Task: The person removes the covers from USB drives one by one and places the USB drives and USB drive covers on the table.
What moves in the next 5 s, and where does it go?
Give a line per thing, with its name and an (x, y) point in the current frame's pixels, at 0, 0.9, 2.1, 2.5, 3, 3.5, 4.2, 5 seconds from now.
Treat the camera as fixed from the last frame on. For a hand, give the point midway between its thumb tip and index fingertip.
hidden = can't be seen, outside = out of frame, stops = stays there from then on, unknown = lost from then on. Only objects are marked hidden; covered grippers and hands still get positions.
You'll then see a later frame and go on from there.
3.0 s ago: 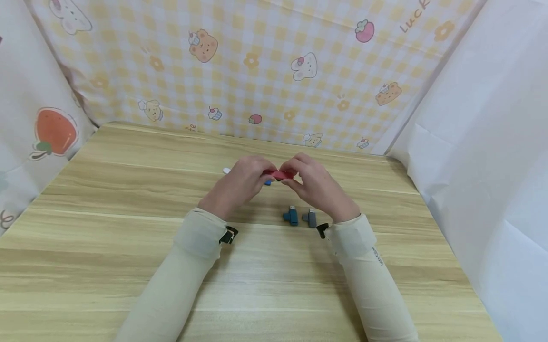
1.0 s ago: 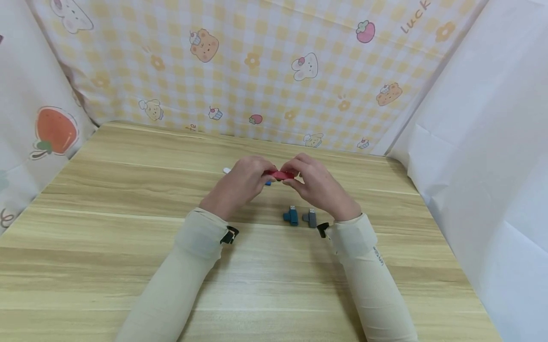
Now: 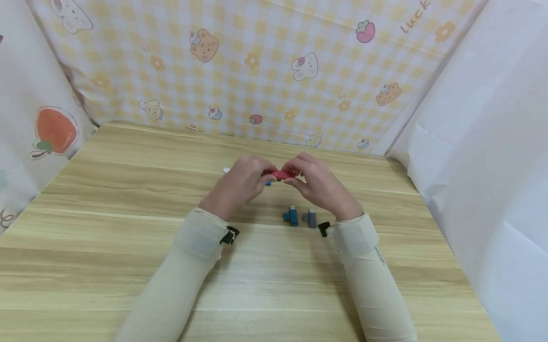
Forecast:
red USB drive: (285, 175) (286, 175) (287, 175) (310, 166) (296, 173) (282, 188) hidden hidden
red USB cap: (275, 174) (274, 174) (274, 174) (246, 160) (251, 160) (253, 163) (255, 166) (255, 169)
left hand: (273, 177) (274, 178) (274, 177) (248, 164) (252, 164) (254, 166) (256, 168) (255, 170)
right hand: (280, 179) (281, 180) (281, 179) (305, 170) (290, 177) (278, 195) (269, 213) (264, 219)

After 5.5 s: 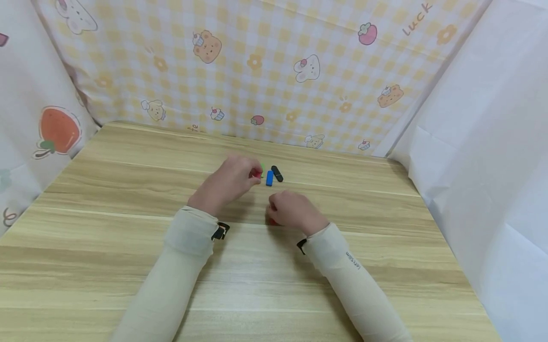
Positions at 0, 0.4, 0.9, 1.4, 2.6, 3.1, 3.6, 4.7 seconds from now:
red USB cap: (258, 175) (260, 188) (265, 200) hidden (264, 212) stops
black USB cap: (274, 168) (274, 168) (274, 168) (274, 168) (274, 168) (274, 168) (272, 169) (277, 184)
left hand: (258, 181) (259, 196) (261, 207) (259, 213) (262, 196) (249, 175) (243, 171) (247, 174)
right hand: (271, 214) (283, 198) (289, 193) (290, 193) (294, 190) (289, 184) (277, 176) (282, 177)

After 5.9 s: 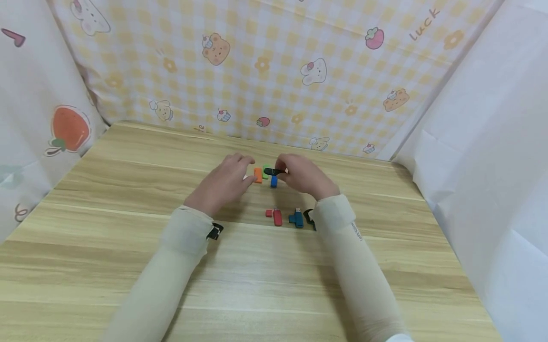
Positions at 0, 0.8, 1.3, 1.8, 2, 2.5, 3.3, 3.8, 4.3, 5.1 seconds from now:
black USB drive: (277, 172) (270, 169) (271, 171) (280, 167) (292, 163) (289, 162) (276, 174) (259, 194) hidden hidden
black USB cap: (267, 171) (259, 168) (260, 171) (249, 165) (239, 160) (242, 159) (245, 161) (247, 163) stops
left hand: (251, 170) (256, 171) (258, 173) (249, 167) (240, 162) (243, 161) (246, 165) (247, 167) stops
right hand: (274, 175) (263, 172) (264, 174) (275, 170) (287, 165) (284, 166) (270, 179) (256, 200) (251, 215) (251, 220)

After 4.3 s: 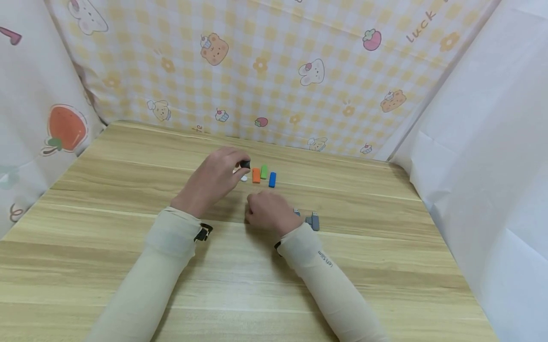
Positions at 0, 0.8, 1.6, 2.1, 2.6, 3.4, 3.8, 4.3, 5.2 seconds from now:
black USB cap: (246, 164) (246, 167) (243, 189) hidden hidden (242, 211) stops
bright blue USB drive: (272, 178) (272, 178) (272, 178) (272, 178) (272, 178) (272, 178) (272, 177) (282, 185) (302, 190)
bright blue USB cap: (272, 184) (272, 184) (272, 184) (272, 184) (272, 184) (272, 184) (272, 185) (279, 190) (298, 191)
left hand: (245, 167) (245, 170) (239, 195) (239, 212) (237, 213) (239, 204) (240, 200) stops
right hand: (249, 215) (249, 220) (260, 199) (267, 192) (276, 187) (277, 183) (271, 184) (278, 189) (300, 193)

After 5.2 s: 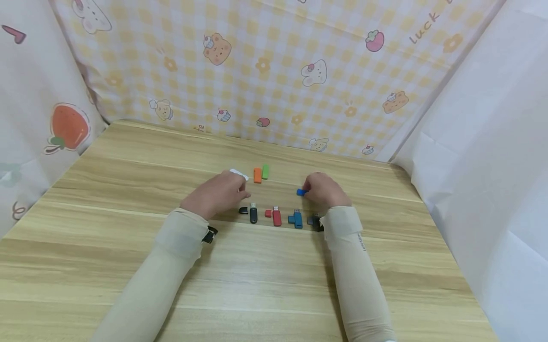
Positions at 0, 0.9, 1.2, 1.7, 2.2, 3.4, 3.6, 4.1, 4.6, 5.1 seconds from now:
bright blue USB drive: (304, 191) (299, 179) (293, 179) (289, 175) (288, 173) (289, 173) (289, 173) (313, 165) (321, 165) (321, 177)
bright blue USB cap: (300, 192) (290, 175) (282, 177) (278, 173) (277, 171) (277, 172) (278, 172) (257, 159) (263, 162) (267, 167)
left hand: (243, 197) (270, 175) (280, 177) (278, 176) (274, 175) (275, 175) (275, 176) (255, 164) (261, 166) (266, 171)
right hand: (302, 194) (293, 182) (287, 181) (282, 177) (282, 177) (284, 177) (285, 177) (310, 169) (318, 167) (320, 186)

